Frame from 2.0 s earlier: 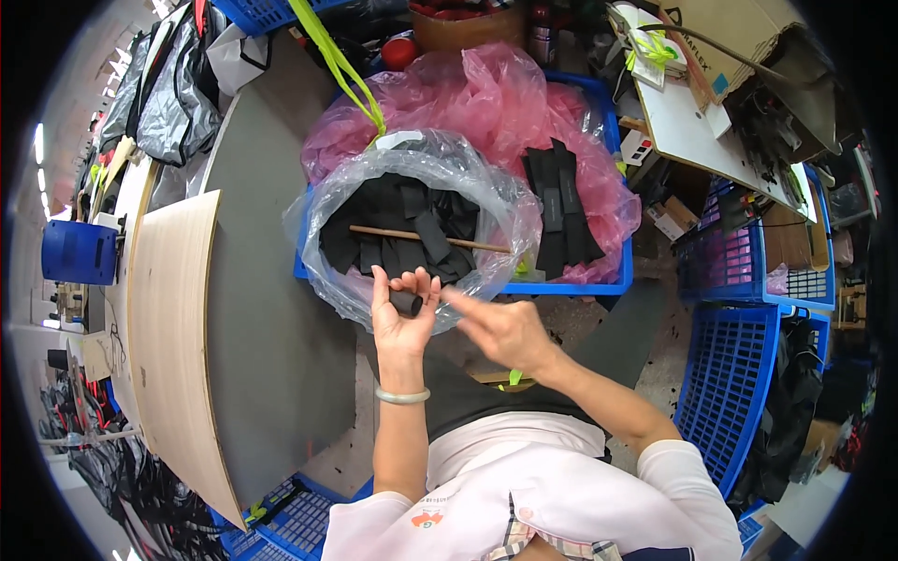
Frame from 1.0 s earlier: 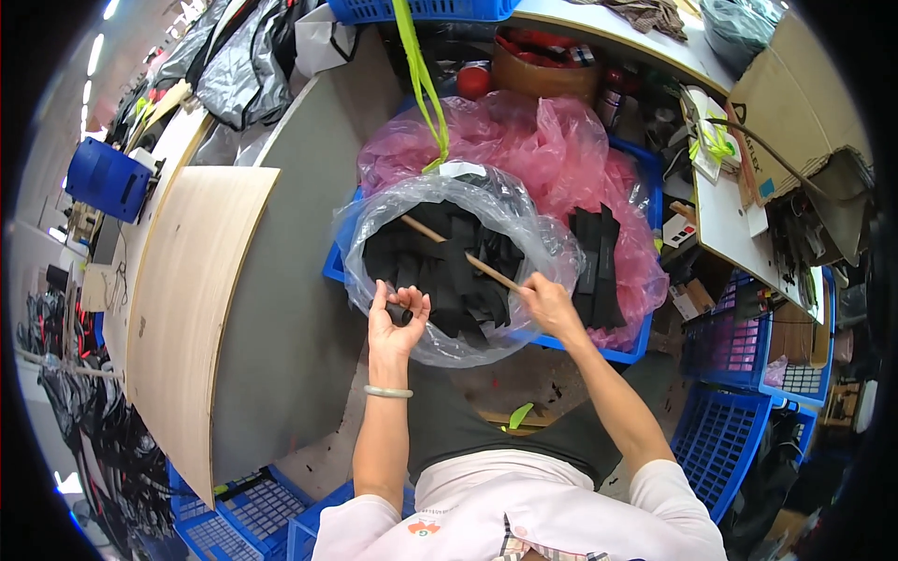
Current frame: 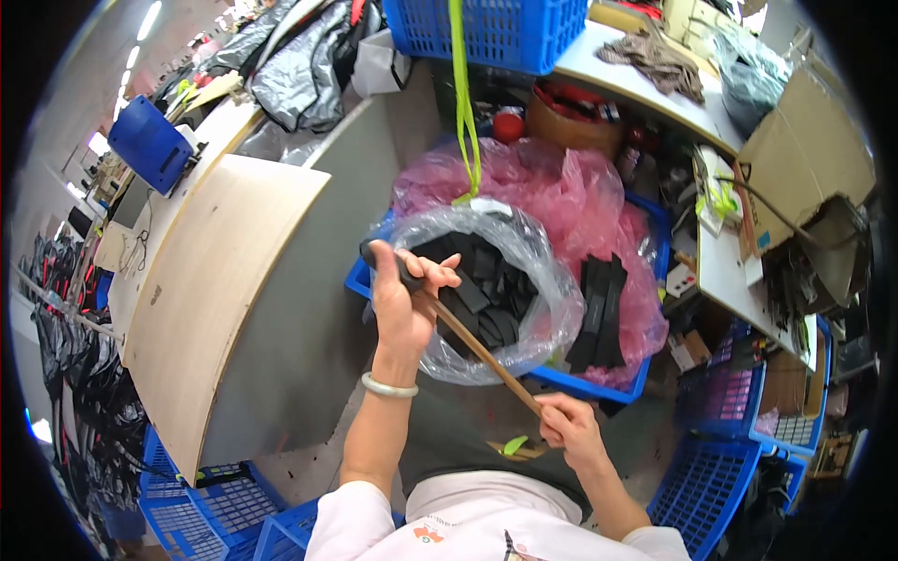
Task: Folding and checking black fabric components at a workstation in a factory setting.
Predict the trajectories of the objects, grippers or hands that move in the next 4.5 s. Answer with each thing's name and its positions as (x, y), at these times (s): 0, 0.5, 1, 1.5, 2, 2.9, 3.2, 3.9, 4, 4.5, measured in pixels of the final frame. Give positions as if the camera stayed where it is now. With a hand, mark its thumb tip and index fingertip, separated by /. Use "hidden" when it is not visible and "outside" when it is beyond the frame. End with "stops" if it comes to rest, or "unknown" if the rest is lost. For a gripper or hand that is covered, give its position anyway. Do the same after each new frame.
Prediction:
wooden stick: (470, 341) (472, 315) (460, 308) (460, 317) (457, 341) (494, 297) stops
short black fabric sleeve: (396, 266) (395, 240) (399, 251) (406, 267) (424, 297) (480, 340) (525, 363) (483, 418) (463, 411) (423, 376)
left hand: (381, 241)/(412, 275) (407, 230)/(415, 269) (439, 251)/(458, 295) (420, 269)/(466, 299) (413, 292)/(437, 293) (484, 348)/(476, 358) (512, 375)/(531, 387) (492, 404)/(509, 412) (469, 397)/(488, 402) (427, 365)/(446, 365)
right hand: (546, 414)/(536, 407) (541, 387)/(534, 384) (533, 379)/(528, 391) (523, 391)/(515, 402) (502, 408)/(504, 417) (502, 312)/(497, 314) (532, 329)/(541, 339) (498, 336)/(506, 340) (483, 331)/(495, 333) (475, 319)/(491, 325)

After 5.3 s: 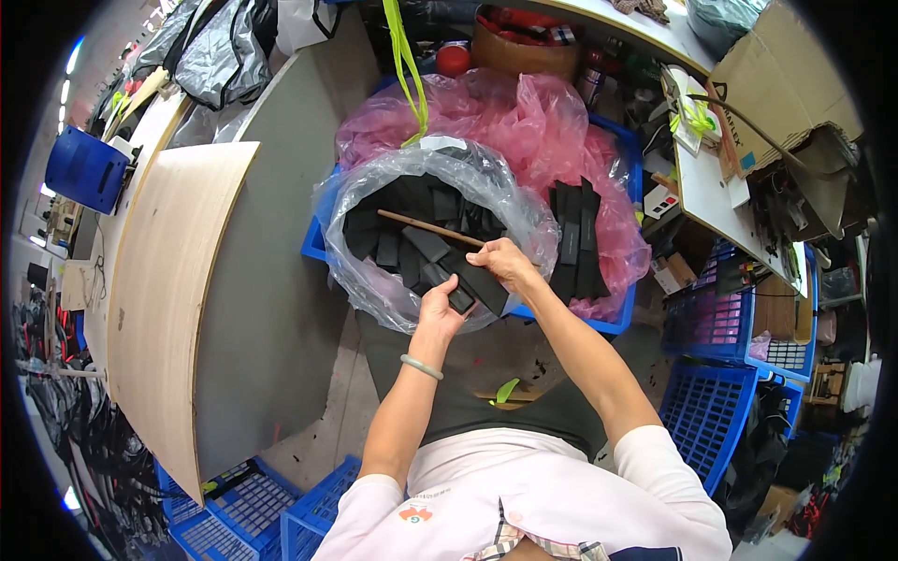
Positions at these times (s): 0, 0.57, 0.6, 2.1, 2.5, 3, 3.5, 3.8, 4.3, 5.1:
short black fabric sleeve: (449, 290) (418, 303) (426, 307) (487, 343) (484, 338) (452, 306) (508, 317) (491, 319) (549, 347) (566, 277)
long black webbing strap: (474, 278) (546, 312) (551, 314) (569, 365) (577, 412) (503, 357) (518, 359) (481, 302) (552, 321) (564, 288)
left hand: (450, 273)/(460, 273) (437, 283)/(442, 286) (442, 292)/(449, 294) (497, 327)/(513, 324) (504, 328)/(509, 324) (475, 294)/(481, 288) (531, 315)/(536, 309) (538, 324)/(546, 314) (567, 361)/(579, 371) (574, 300)/(582, 307)
right hand: (466, 256)/(478, 263) (575, 306)/(583, 315) (574, 313)/(583, 321) (551, 381)/(562, 371) (518, 387)/(529, 369) (503, 393)/(500, 360) (514, 384)/(518, 353) (540, 395)/(549, 367) (564, 269)/(572, 290) (572, 233)/(572, 243)

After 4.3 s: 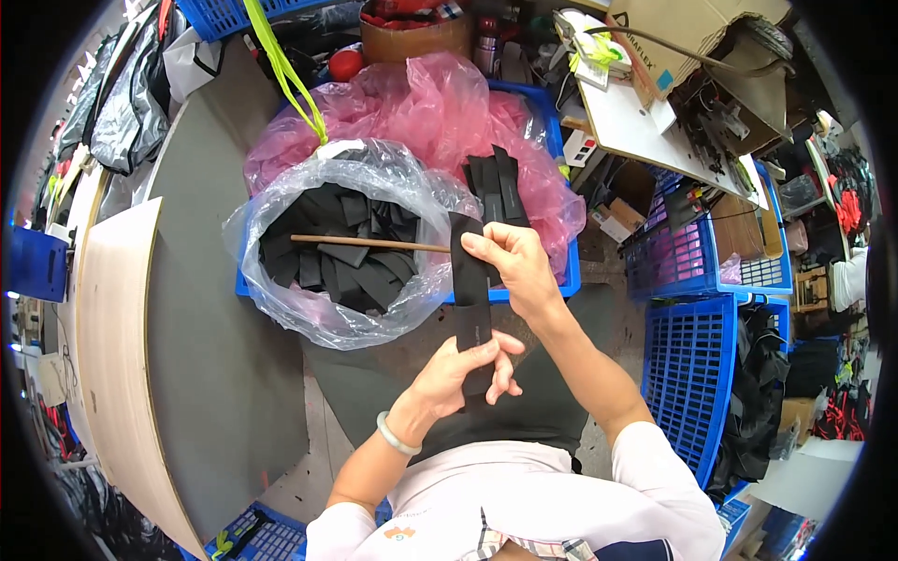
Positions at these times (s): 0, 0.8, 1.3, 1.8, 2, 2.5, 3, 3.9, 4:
short black fabric sleeve: (473, 331) (491, 254) (485, 204) (491, 210) stops
long black webbing strap: (471, 302) (491, 264) (485, 216) (492, 217) stops
short black fabric sleeve: hidden hidden hidden (329, 273) (355, 291) (409, 301) (435, 312) (460, 299) (459, 306)
left hand: (497, 341)/(519, 349) (503, 274)/(514, 279) (379, 259)/(377, 257) (328, 278)/(325, 293) (343, 298)/(345, 309) (398, 312)/(405, 315) (430, 324)/(432, 311) (463, 317)/(459, 317) (459, 320)/(455, 323)
right hand: (467, 242)/(484, 263) (486, 205)/(489, 214) (482, 185)/(485, 184) (410, 284)/(406, 275) (401, 304)/(394, 273) (458, 305)/(452, 270) (474, 304)/(472, 294) (480, 311)/(476, 300) (479, 317)/(476, 305)

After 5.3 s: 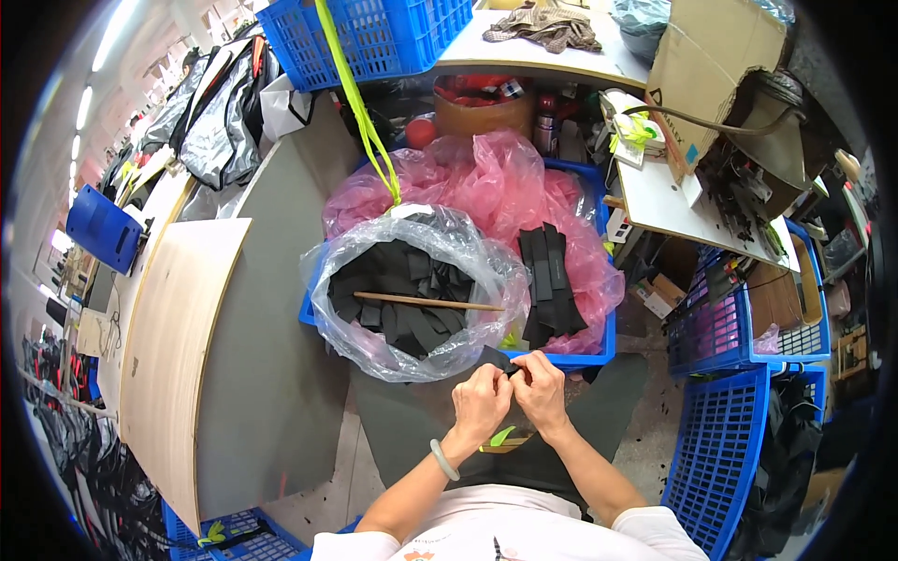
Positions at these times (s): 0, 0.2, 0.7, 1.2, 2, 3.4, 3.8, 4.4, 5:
short black fabric sleeve: (500, 363) (499, 360) (498, 341) (505, 362) (506, 309) (464, 314) (450, 314) (430, 327) (480, 339)
left hand: (504, 377)/(498, 378) (509, 374)/(502, 377) (499, 361)/(493, 363) (496, 360)/(494, 361) (500, 326)/(503, 325) (461, 326)/(460, 334) (458, 327)/(459, 341) (418, 339)/(419, 336) (459, 348)/(464, 342)
right hand: (523, 372)/(521, 360) (523, 367)/(521, 358) (508, 360)/(508, 353) (504, 358)/(511, 367) (521, 325)/(528, 308) (480, 330)/(484, 301) (483, 332)/(494, 303) (450, 338)/(446, 319) (495, 341)/(503, 336)

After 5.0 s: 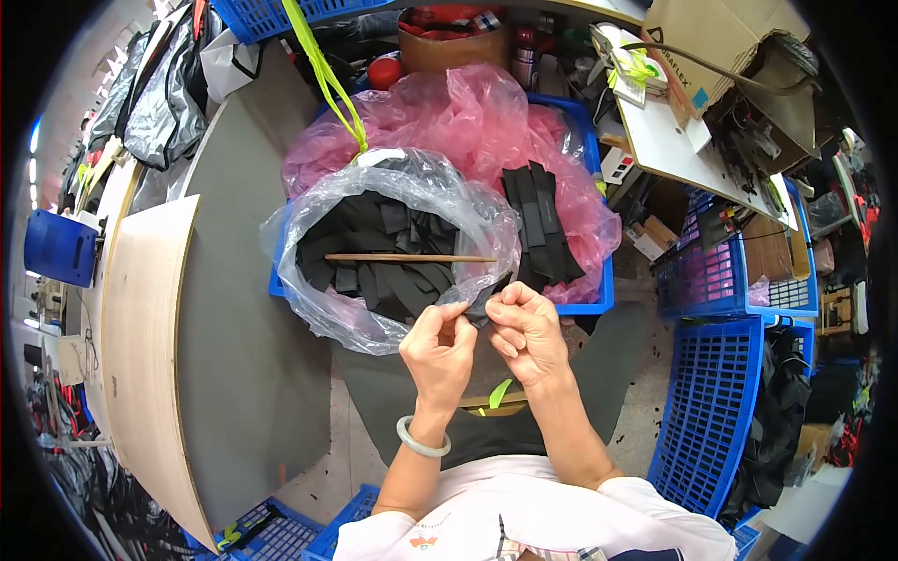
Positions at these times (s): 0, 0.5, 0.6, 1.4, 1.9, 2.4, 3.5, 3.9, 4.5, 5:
short black fabric sleeve: (483, 303) (491, 291) (491, 292) (496, 291) (496, 300) (493, 317) (470, 309) (475, 310) (467, 290) (449, 294)
left hand: (458, 315)/(463, 307) (470, 308)/(474, 293) (458, 304)/(465, 290) (478, 310)/(482, 293) (464, 312)/(473, 294) (459, 313)/(471, 296) (465, 308)/(487, 323) (440, 285)/(480, 306) (471, 268)/(495, 293) (471, 284)/(479, 293)
right hand: (501, 306)/(509, 299) (493, 301)/(505, 301) (507, 290)/(518, 291) (513, 286)/(527, 285) (529, 290)/(526, 290) (517, 315)/(498, 319) (474, 323)/(450, 337) (490, 314)/(481, 324) (471, 298)/(471, 292) (473, 355)/(456, 329)

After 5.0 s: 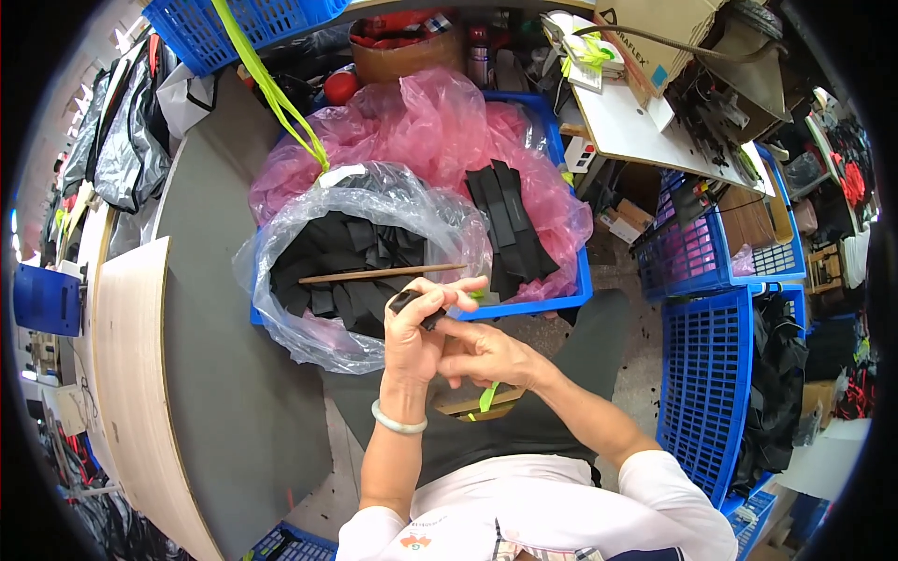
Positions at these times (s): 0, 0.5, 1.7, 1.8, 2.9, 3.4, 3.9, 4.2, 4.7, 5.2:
wooden stick: (382, 272) (382, 272) (382, 272) (382, 272) (382, 272) (423, 328) (365, 286) (358, 294) (374, 302) (386, 299)
short black fabric sleeve: (417, 309) (427, 316) (403, 324) (403, 325) (325, 318) (307, 323) (372, 306) (343, 307) (314, 297) (341, 281)
left hand: (436, 298)/(445, 306) (415, 280)/(431, 311) (385, 285)/(399, 312) (384, 286)/(399, 312) (315, 292)/(327, 307) (269, 308)/(293, 313) (377, 284)/(400, 316) (347, 283)/(379, 315) (297, 300)/(357, 305) (313, 269)/(317, 278)
right hand: (449, 366)/(431, 341) (452, 339)/(428, 317) (435, 358)/(416, 331) (437, 359)/(417, 332) (415, 297)/(411, 284) (510, 333)/(496, 313) (466, 348)/(455, 331) (462, 356)/(452, 339) (448, 368)/(432, 374) (454, 345)/(440, 355)

